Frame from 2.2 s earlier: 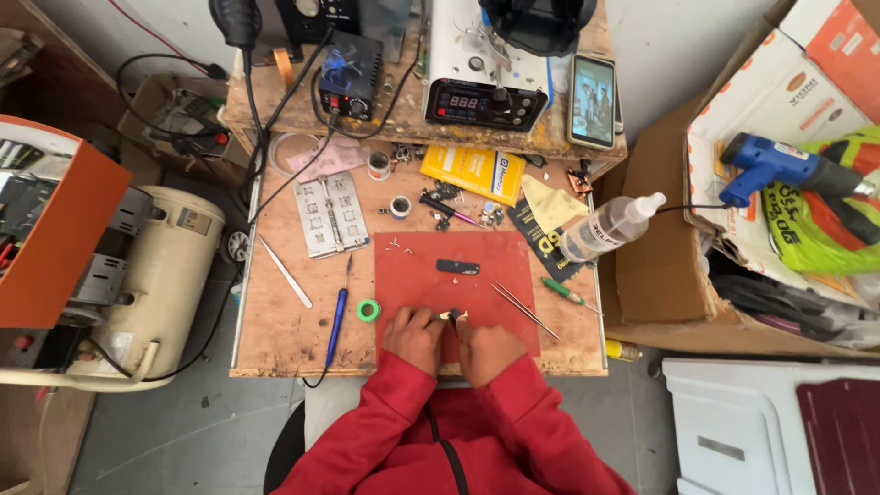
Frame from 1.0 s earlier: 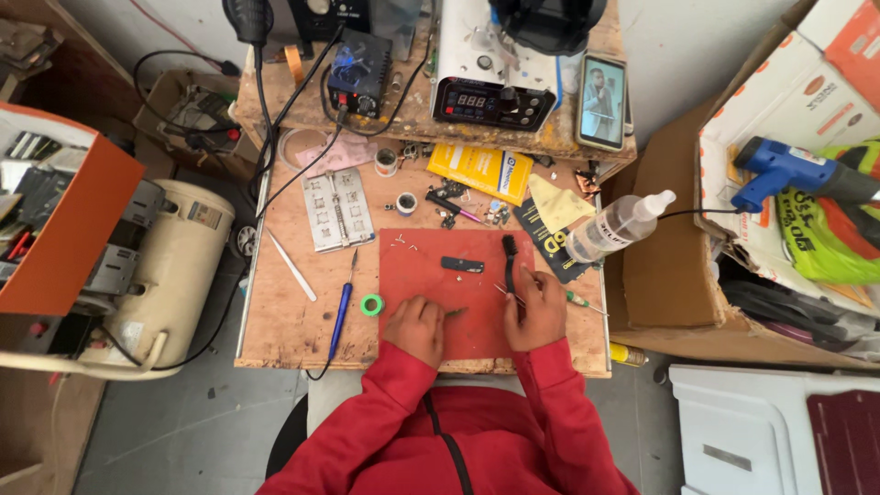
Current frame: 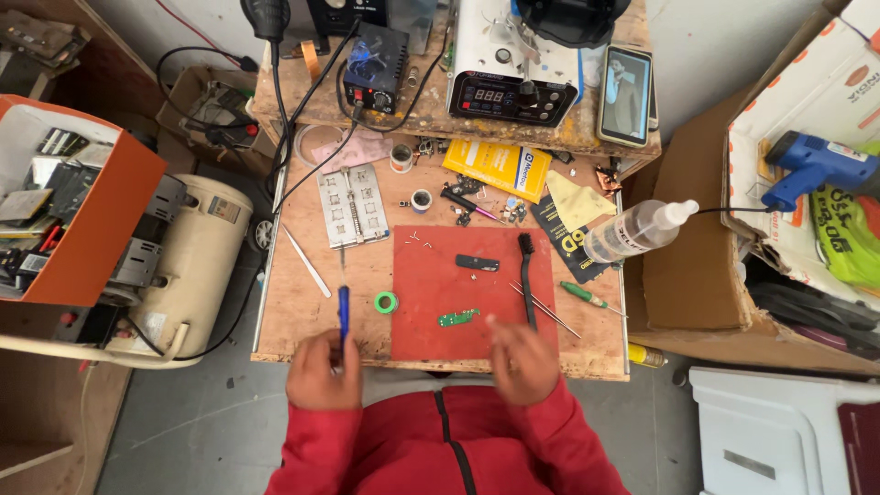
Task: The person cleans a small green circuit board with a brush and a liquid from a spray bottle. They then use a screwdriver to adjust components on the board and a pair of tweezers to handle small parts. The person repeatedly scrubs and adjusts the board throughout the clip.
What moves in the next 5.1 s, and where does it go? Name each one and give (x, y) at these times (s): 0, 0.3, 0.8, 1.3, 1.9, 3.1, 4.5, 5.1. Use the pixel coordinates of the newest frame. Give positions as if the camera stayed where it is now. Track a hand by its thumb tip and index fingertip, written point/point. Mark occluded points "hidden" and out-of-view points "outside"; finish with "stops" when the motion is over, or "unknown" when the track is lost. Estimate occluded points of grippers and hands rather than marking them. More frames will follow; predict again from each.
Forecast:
blue-handled soldering iron: (344, 308) (463, 336) (533, 334) (512, 348) (483, 362) (485, 357) (502, 351) (484, 354)
left hand: (355, 339)/(347, 339) (458, 379)/(449, 363) (444, 324)/(444, 311) (433, 318)/(438, 308) (436, 326)/(441, 307) stops
right hand: (499, 337)/(492, 315) (466, 368)/(453, 345) (517, 351)/(527, 346) (506, 367)/(513, 358) (485, 377)/(486, 373) (482, 369)/(486, 367) (491, 358)/(503, 355) (479, 361)/(488, 356)

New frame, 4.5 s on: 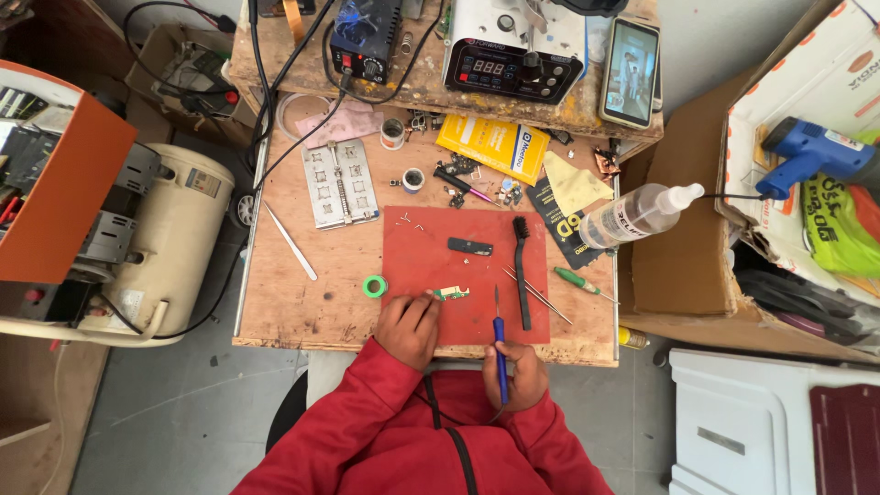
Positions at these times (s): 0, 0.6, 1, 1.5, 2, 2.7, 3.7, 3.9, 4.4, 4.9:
blue-handled soldering iron: (500, 341) (483, 344) (475, 354) stops
right hand: (490, 348)/(502, 345) (477, 351)/(487, 347) (473, 370)/(472, 362) stops

